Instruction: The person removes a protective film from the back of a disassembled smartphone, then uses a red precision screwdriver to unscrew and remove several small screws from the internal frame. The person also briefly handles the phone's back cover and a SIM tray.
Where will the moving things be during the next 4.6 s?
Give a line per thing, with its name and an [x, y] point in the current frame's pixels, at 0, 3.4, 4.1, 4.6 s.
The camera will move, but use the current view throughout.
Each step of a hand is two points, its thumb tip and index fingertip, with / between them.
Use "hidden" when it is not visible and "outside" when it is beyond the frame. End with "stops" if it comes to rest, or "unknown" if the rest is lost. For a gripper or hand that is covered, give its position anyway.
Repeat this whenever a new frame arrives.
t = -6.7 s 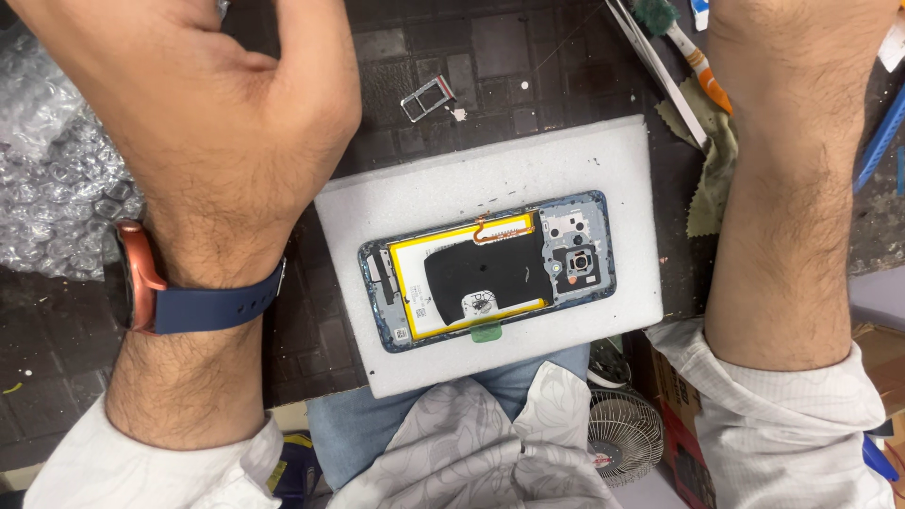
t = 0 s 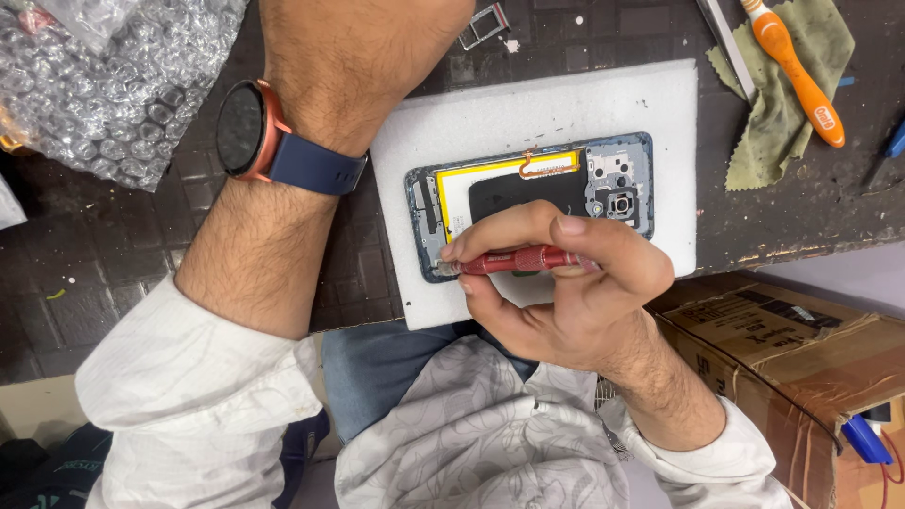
red precision screwdriver: [520, 260] hidden hidden outside
crumpled bubble wrap sheet: [120, 78] hidden outside outside
right hand: [467, 265]/[539, 211] outside outside outside

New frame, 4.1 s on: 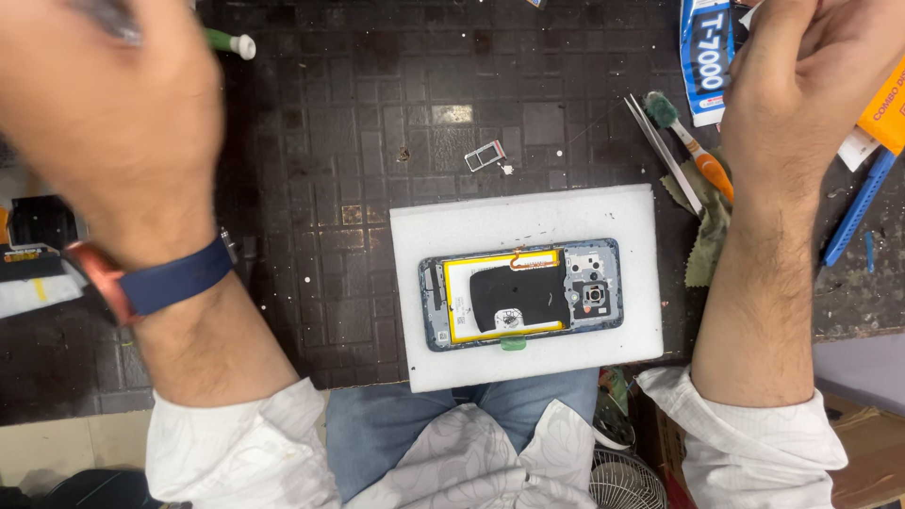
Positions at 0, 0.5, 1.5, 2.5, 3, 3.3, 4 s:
red precision screwdriver: hidden [786, 18] [798, 62] hidden hidden hidden [620, 65]
dark grey phone back cover: hidden hidden hidden hidden [149, 108] [167, 130] [301, 112]
crumpled bubble wrap sheet: [106, 17] [266, 91] [707, 46] [687, 76] [689, 41] [677, 42] [558, 40]
flat bubble wrap pouch: hidden hidden [388, 76] [170, 178] [73, 224] [71, 246] [103, 163]
left hand: [124, 5]/[118, 35] outside outside unknown
right hand: outside outside/[752, 12] [834, 9]/[802, 86] [848, 62]/[805, 98] [818, 80]/[809, 68] [789, 84]/[773, 93] [674, 88]/[672, 48]

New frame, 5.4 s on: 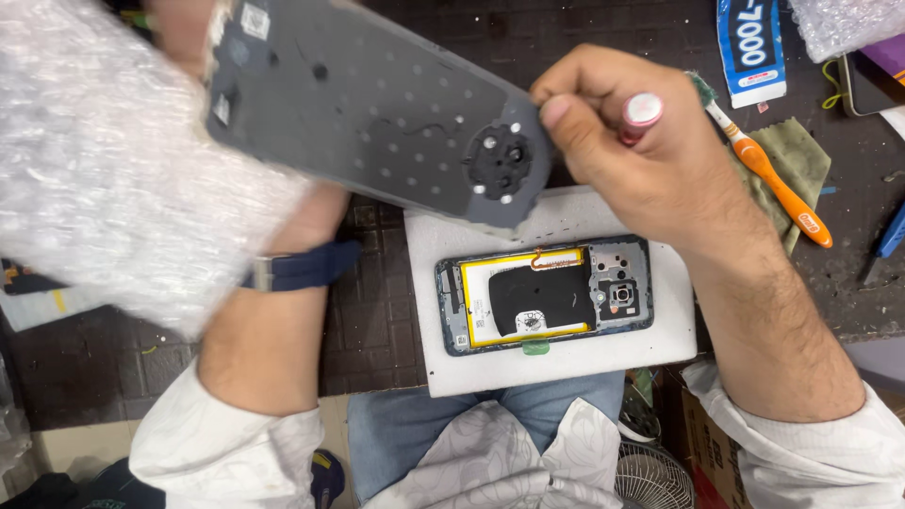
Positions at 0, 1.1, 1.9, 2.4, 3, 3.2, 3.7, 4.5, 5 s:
red precision screwdriver: [638, 119] [747, 52] [678, 108] [668, 100] [695, 75] [695, 74] [683, 89] [668, 83] [667, 81]
dark grey phone back cover: [375, 113] [570, 64] [532, 78] [519, 90] [538, 84] [535, 84] [529, 88] [519, 100] [525, 103]
flat bubble wrap pouch: [127, 177] [78, 194] [129, 217] stops
left hand: [200, 16]/[254, 49] [265, 34]/[269, 65] [513, 89]/[486, 126] [470, 105]/[484, 123] [425, 121]/[417, 91] [404, 98]/[398, 68] [470, 60]/[450, 68] [473, 78]/[476, 115] [470, 77]/[481, 109]
right hand: [547, 107]/[540, 127] [671, 5]/[668, 85] [611, 60]/[618, 108] [600, 56]/[606, 99] [626, 36]/[628, 93] [628, 36]/[630, 88] [611, 48]/[608, 97] [597, 49]/[599, 96] [600, 47]/[597, 88]

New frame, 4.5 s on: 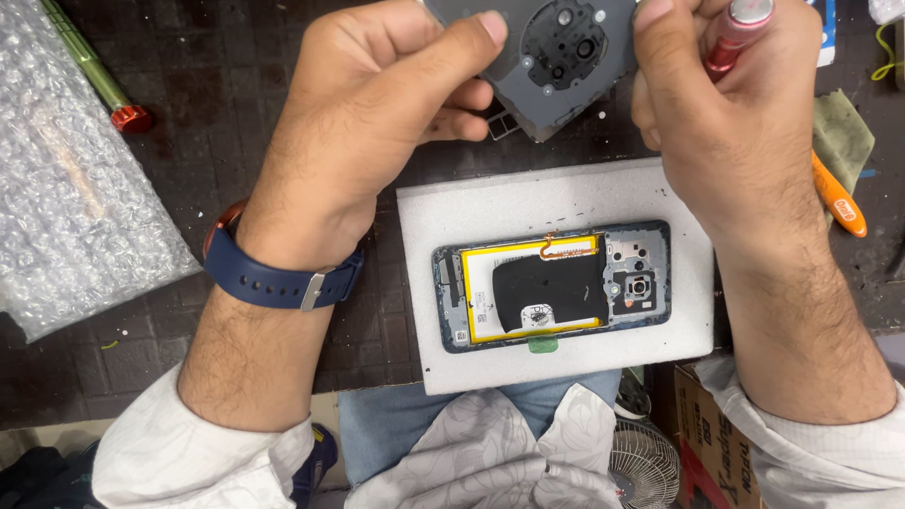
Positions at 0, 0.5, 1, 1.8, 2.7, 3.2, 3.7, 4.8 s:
red precision screwdriver: [737, 35] [736, 32] [775, 29] hidden hidden hidden hidden [718, 457]
dark grey phone back cover: [554, 54] [561, 57] [599, 45] [658, 49] [633, 81] stops
left hand: [493, 22]/[492, 72] [488, 21]/[498, 64] [445, 35]/[464, 48] [434, 48]/[408, 45] [259, 43]/[273, 60] [398, 377]/[385, 333] [444, 405]/[484, 398] [543, 386]/[580, 383]
right hand: outside/[644, 50] outside/[645, 40] outside/[713, 70] [833, 23]/[785, 35] unknown

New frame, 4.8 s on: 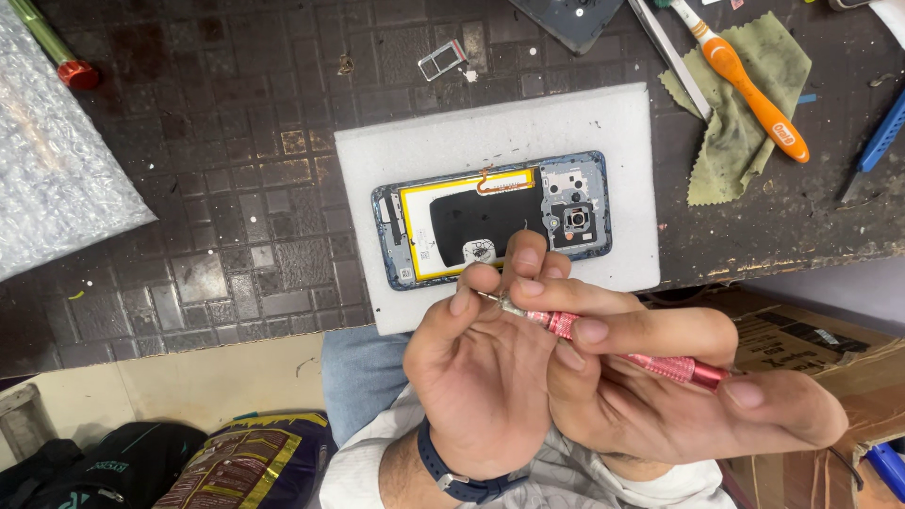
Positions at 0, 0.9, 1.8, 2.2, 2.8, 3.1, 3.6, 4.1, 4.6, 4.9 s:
red precision screwdriver: [622, 346] [736, 150] [669, 177] [624, 177] [652, 180] [653, 182] [668, 180] [620, 125] outside outside
left hand: [462, 300]/[487, 286] [292, 144]/[290, 143] [299, 140]/[303, 124] [295, 138]/[302, 119] [298, 141]/[300, 119] [301, 145]/[304, 121] [303, 146]/[306, 121] [300, 149]/[300, 124] [309, 150]/[305, 127] [308, 148]/[306, 127]
right hand: [565, 315]/[686, 365] [676, 157]/[889, 151] [621, 177]/[733, 157] [630, 197]/[658, 158] [643, 199]/[689, 169] [657, 206]/[704, 169] [636, 192]/[710, 167] [603, 149]/[642, 62] outside outside

